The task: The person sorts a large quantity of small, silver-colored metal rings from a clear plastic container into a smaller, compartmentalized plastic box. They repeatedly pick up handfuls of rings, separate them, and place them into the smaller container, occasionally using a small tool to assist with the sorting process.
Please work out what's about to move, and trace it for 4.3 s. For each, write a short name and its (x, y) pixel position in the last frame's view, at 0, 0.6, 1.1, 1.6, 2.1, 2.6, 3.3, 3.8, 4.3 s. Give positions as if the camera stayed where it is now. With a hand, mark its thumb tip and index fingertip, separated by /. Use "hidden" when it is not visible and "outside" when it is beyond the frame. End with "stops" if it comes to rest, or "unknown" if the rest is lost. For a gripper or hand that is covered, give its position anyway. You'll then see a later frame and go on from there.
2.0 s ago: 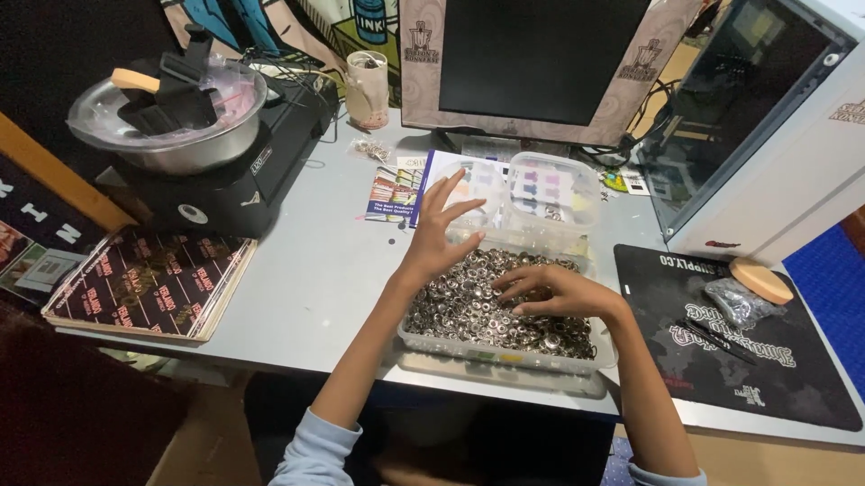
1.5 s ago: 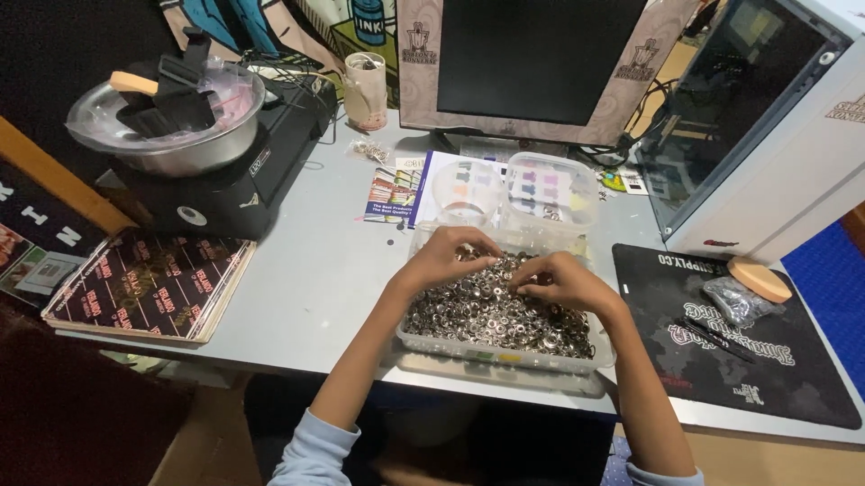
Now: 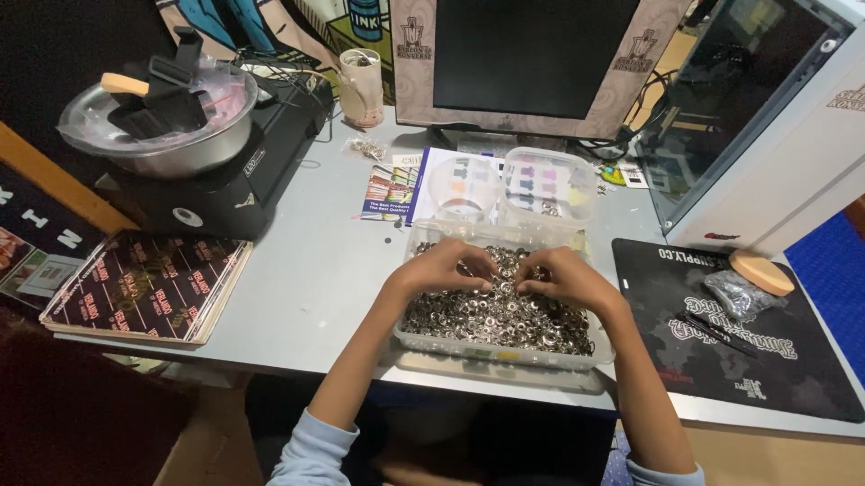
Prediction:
left hand: (492, 292)/(498, 277) (490, 293)/(497, 277) (490, 294)/(496, 277) (492, 292)/(497, 277) (491, 293)/(497, 276) (498, 297)/(510, 280) (477, 235)/(482, 208) (479, 235)/(485, 228) (497, 280)/(500, 267)
right hand: (515, 291)/(513, 290) (518, 296)/(514, 292) (511, 302)/(508, 298) (510, 283)/(504, 278) (522, 265)/(514, 250) (515, 275)/(507, 263) (531, 248)/(525, 235) (536, 297)/(539, 295) (507, 283)/(500, 276)

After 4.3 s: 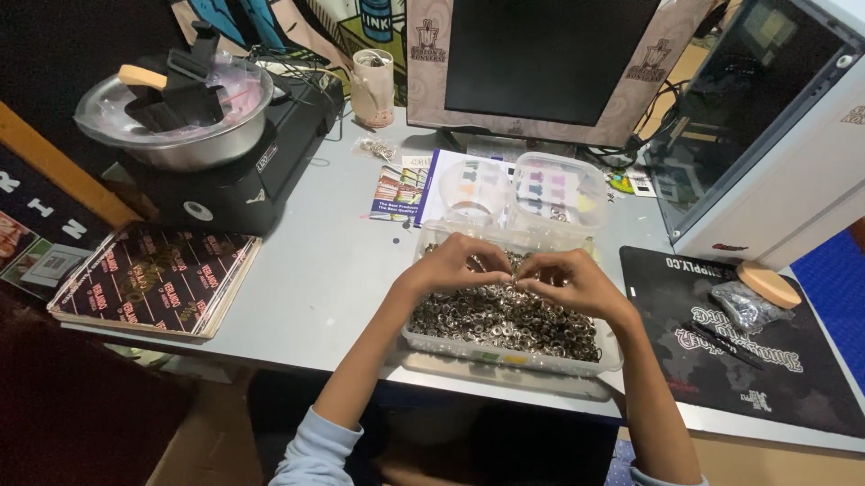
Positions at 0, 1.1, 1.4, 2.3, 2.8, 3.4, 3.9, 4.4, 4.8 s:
small silver metal ring: (515, 277) (569, 217) hidden hidden hidden hidden hidden hidden hidden
small silver metal ring: hidden hidden hidden (536, 252) (568, 206) hidden hidden hidden hidden
left hand: (509, 283)/(511, 270) (488, 306)/(497, 285) (485, 314)/(496, 291) (502, 291)/(506, 286) (501, 279)/(500, 269) (492, 302)/(457, 280) (500, 350)/(485, 293) (498, 272)/(501, 261) (494, 259)/(498, 253)
right hand: (519, 286)/(511, 279) (566, 230)/(571, 214) (552, 241)/(555, 223) (542, 258)/(536, 251) (564, 232)/(572, 203) (560, 322)/(551, 302) (510, 324)/(506, 302) (504, 270)/(500, 261) (508, 255)/(499, 255)

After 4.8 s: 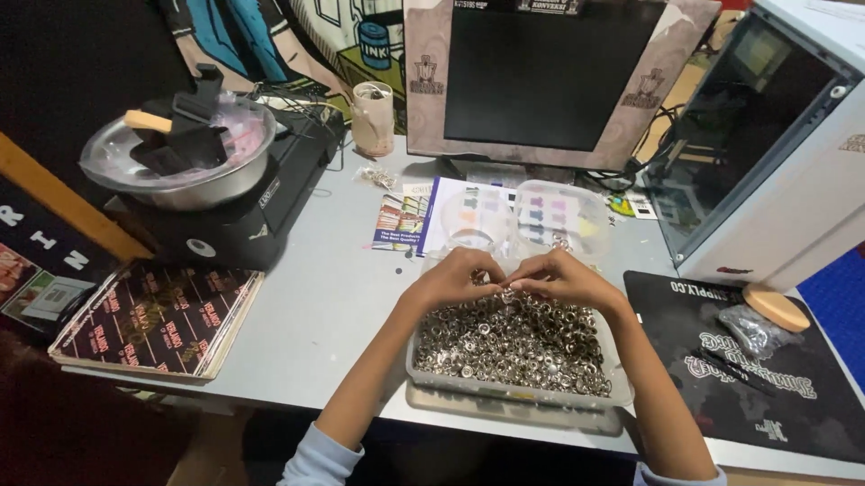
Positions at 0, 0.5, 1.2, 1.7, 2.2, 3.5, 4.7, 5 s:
small silver metal ring: (507, 286) (534, 235) hidden hidden hidden hidden hidden hidden
left hand: (500, 292)/(504, 286) (503, 294)/(506, 286) (489, 321)/(493, 305) (505, 300)/(501, 293) (509, 280)/(508, 272) (488, 284)/(499, 278) (504, 293)/(502, 289) (504, 294)/(502, 287)
right hand: (514, 290)/(505, 289) (531, 244)/(530, 235) (528, 338)/(523, 325) (519, 279)/(514, 280) (517, 278)/(513, 268) (512, 363)/(485, 326) (515, 281)/(507, 278) (519, 271)/(516, 266)

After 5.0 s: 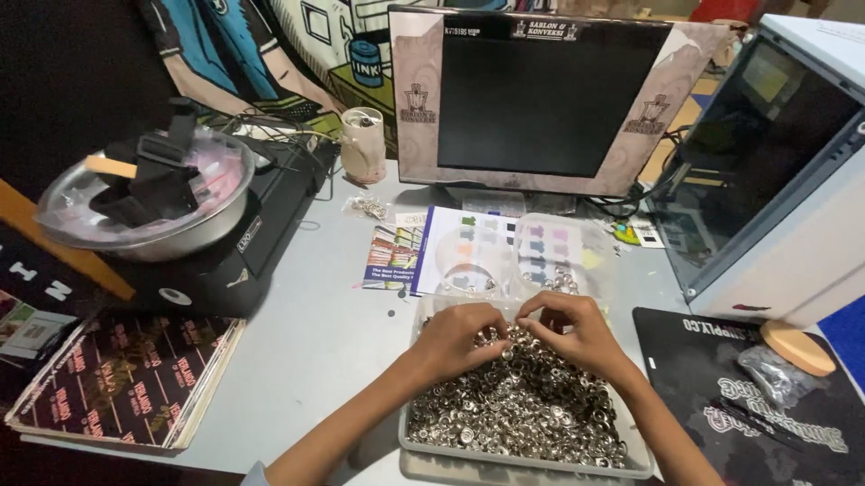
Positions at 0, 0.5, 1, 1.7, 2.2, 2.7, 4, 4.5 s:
left hand: (503, 349)/(500, 340) (496, 313)/(493, 306) (459, 279)/(470, 275) (502, 340)/(505, 325) (489, 340)/(493, 332) (478, 364)/(486, 342) (462, 372)/(467, 355) (467, 335)/(480, 323)
right hand: (519, 323)/(515, 318) (507, 314)/(497, 306) (518, 343)/(528, 348) (513, 331)/(511, 328) (514, 340)/(505, 327) (530, 325)/(524, 327) (545, 373)/(534, 368) (515, 374)/(505, 356)

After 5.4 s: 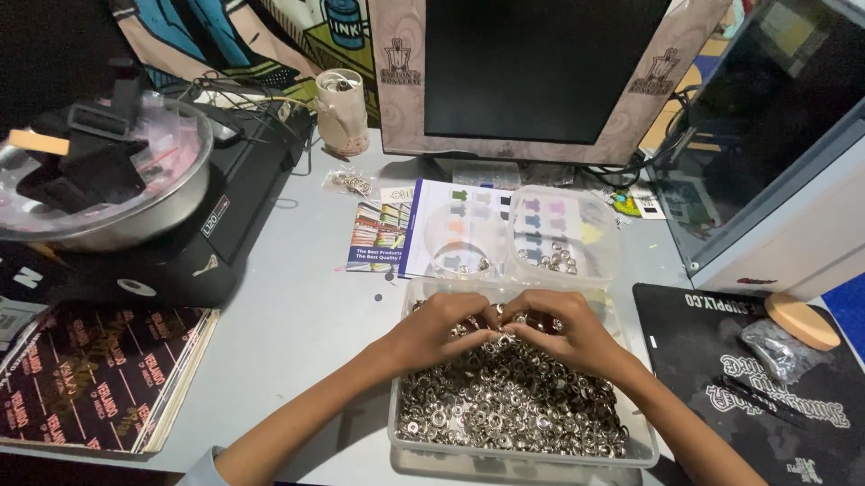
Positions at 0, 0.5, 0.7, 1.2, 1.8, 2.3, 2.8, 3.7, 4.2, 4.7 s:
small silver metal ring: (499, 321) (535, 280) (558, 268) hidden hidden hidden hidden hidden hidden hidden
small silver metal ring: hidden hidden hidden hidden (505, 337) (499, 325) (571, 260) hidden hidden hidden
left hand: (496, 338)/(494, 330) (484, 350)/(493, 321) (471, 360)/(488, 331) (468, 361)/(482, 333) (494, 350)/(493, 330) (492, 327)/(497, 320) (490, 345)/(492, 336) (494, 355)/(499, 330) (477, 387)/(494, 354) (465, 363)/(483, 354)
right hand: (507, 325)/(501, 319) (537, 294)/(540, 288) (558, 273)/(557, 267) (527, 336)/(525, 330) (519, 337)/(515, 335) (504, 334)/(502, 328) (562, 269)/(569, 247) (521, 337)/(514, 333) (544, 302)/(539, 289) (506, 366)/(505, 357)

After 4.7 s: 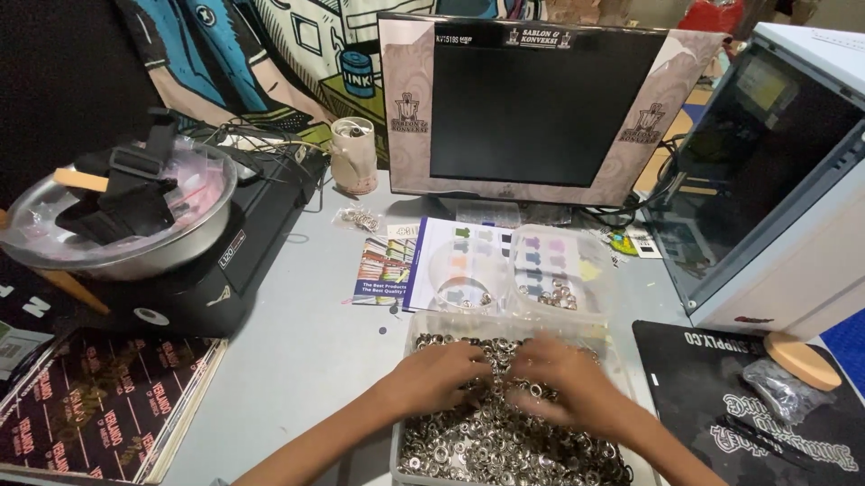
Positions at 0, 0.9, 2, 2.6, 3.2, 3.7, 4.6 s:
left hand: (467, 394)/(485, 385) (483, 390)/(491, 372) (484, 373)/(484, 373) (455, 299)/(457, 289) (486, 391)/(497, 372) (492, 393)/(500, 382) (488, 389)/(493, 384)
right hand: (507, 396)/(506, 387) (522, 385)/(510, 378) (506, 386)/(504, 376) (511, 420)/(508, 414) (515, 378)/(511, 374) (508, 395)/(500, 387) (506, 397)/(498, 389)

